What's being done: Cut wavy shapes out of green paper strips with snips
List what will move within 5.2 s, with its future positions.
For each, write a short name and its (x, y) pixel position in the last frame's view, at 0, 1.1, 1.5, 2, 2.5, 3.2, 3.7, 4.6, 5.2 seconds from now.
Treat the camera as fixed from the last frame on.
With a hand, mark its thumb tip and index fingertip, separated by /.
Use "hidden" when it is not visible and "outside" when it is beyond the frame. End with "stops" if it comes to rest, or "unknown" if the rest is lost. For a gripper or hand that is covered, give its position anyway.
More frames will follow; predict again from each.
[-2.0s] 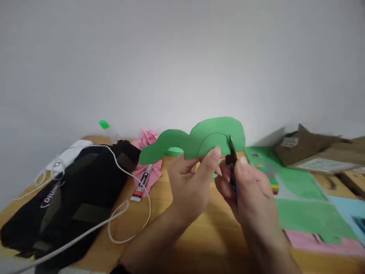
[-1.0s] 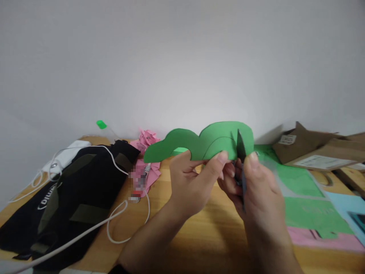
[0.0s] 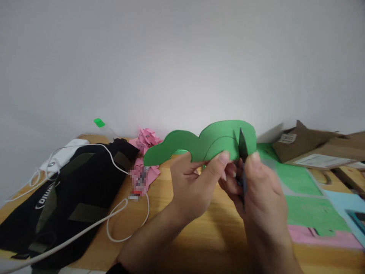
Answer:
black thread snips: (244, 162) (248, 165) (252, 168) (252, 168) (250, 168) (248, 166) (247, 166) (250, 168) (249, 167)
left hand: (231, 155)/(228, 185) (238, 154)/(229, 186) (235, 161)/(230, 188) (233, 158)/(223, 189) (232, 160)/(225, 189) (231, 156)/(224, 188) (229, 158)/(223, 186) (230, 157)/(221, 189) (231, 157)/(221, 189)
right hand: (253, 151)/(230, 181) (256, 150)/(239, 185) (263, 157)/(240, 191) (265, 158)/(244, 193) (260, 155)/(245, 194) (255, 155)/(244, 194) (252, 158)/(247, 194) (259, 159)/(249, 195) (256, 157)/(246, 192)

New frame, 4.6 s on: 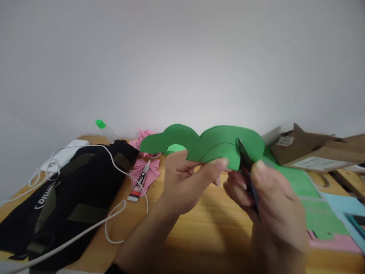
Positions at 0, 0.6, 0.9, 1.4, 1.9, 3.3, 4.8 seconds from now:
wavy green paper cutout: (203, 145) (203, 145) (204, 145) (203, 143) (179, 131) (205, 141) (207, 143)
black thread snips: (247, 169) (246, 168) (247, 169) (246, 168) (234, 174) (246, 168) (248, 166)
left hand: (228, 157)/(219, 189) (228, 158)/(219, 189) (227, 159)/(219, 190) (225, 158)/(218, 188) (198, 136)/(199, 160) (227, 156)/(216, 184) (230, 158)/(221, 186)
right hand: (255, 160)/(246, 195) (253, 158)/(244, 192) (253, 161)/(248, 196) (255, 160)/(246, 197) (238, 165)/(223, 191) (249, 151)/(232, 183) (251, 153)/(241, 189)

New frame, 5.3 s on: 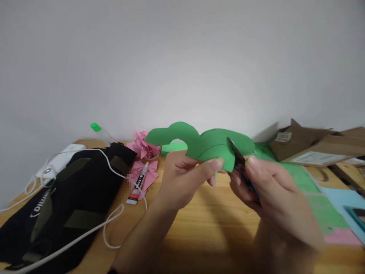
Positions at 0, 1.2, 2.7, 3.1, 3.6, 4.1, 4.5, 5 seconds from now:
black thread snips: (242, 166) (240, 168) (239, 171) (238, 171) (238, 170) (237, 171) (237, 171) (275, 156)
left hand: (223, 159)/(216, 186) (231, 163)/(216, 189) (226, 167)/(215, 187) (225, 168)/(216, 186) (225, 168)/(216, 185) (227, 169)/(206, 193) (227, 167)/(204, 194) (214, 159)/(204, 182)
right hand: (244, 154)/(239, 190) (242, 161)/(243, 198) (239, 166)/(239, 198) (238, 165)/(239, 200) (237, 162)/(239, 197) (238, 165)/(246, 201) (240, 164)/(247, 203) (283, 152)/(255, 162)

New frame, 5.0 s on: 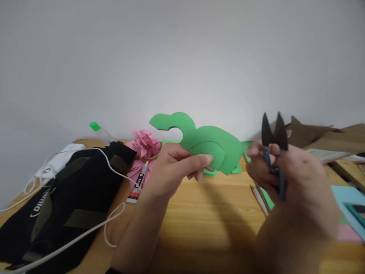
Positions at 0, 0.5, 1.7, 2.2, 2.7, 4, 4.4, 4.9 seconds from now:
wavy green paper cutout: (198, 138) (219, 155) (217, 137) (214, 134) (197, 125) (214, 133) stops
black thread snips: (276, 152) (268, 158) (260, 157) (264, 155) (273, 169) (247, 167) (245, 164) (243, 164)
left hand: (214, 156)/(205, 179) (241, 182)/(224, 201) (218, 146)/(209, 174) (219, 143)/(211, 164) (204, 136)/(205, 156) (218, 147)/(212, 174) (218, 147)/(215, 174) (217, 146)/(216, 172)
right hand: (285, 148)/(255, 158) (236, 163)/(258, 182) (231, 163)/(241, 171) (234, 160)/(244, 170) (265, 179)/(244, 179) (247, 156)/(239, 184) (246, 156)/(243, 189) (241, 156)/(252, 191)

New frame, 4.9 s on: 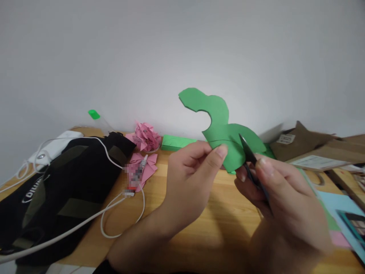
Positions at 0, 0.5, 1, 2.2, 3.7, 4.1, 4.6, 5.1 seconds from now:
wavy green paper cutout: (224, 131) (223, 131) (223, 131) (227, 130) (228, 133) (229, 133) stops
black thread snips: (253, 165) (253, 164) (251, 164) (250, 165) (248, 170) (247, 171) stops
left hand: (227, 144)/(224, 171) (228, 143)/(219, 174) (227, 144)/(220, 174) (229, 147)/(213, 175) (229, 154)/(205, 179) (224, 154)/(207, 178) (222, 154)/(204, 178) (221, 154)/(201, 177)
right hand: (253, 157)/(260, 194) (254, 154)/(262, 194) (255, 154)/(254, 193) (252, 159)/(264, 198) (250, 164)/(257, 200) (251, 165)/(259, 202) (246, 165)/(256, 199) (244, 165)/(254, 197)

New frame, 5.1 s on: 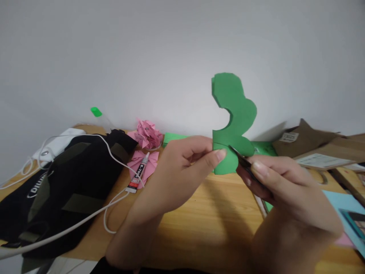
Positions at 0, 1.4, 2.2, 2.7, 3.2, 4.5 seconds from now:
wavy green paper cutout: (236, 129) (219, 128) (239, 138) (247, 130) (238, 120) (241, 125)
black thread snips: (249, 167) (292, 173) (272, 155) (282, 150) (257, 170) (246, 161)
left hand: (225, 149)/(204, 173) (217, 143)/(210, 164) (237, 154)/(229, 170) (237, 145)/(233, 157) (229, 137)/(224, 150) (226, 142)/(221, 163)
right hand: (248, 161)/(257, 193) (305, 166)/(268, 182) (244, 158)/(248, 168) (244, 153)/(254, 167) (254, 170)/(245, 183) (246, 152)/(237, 179)

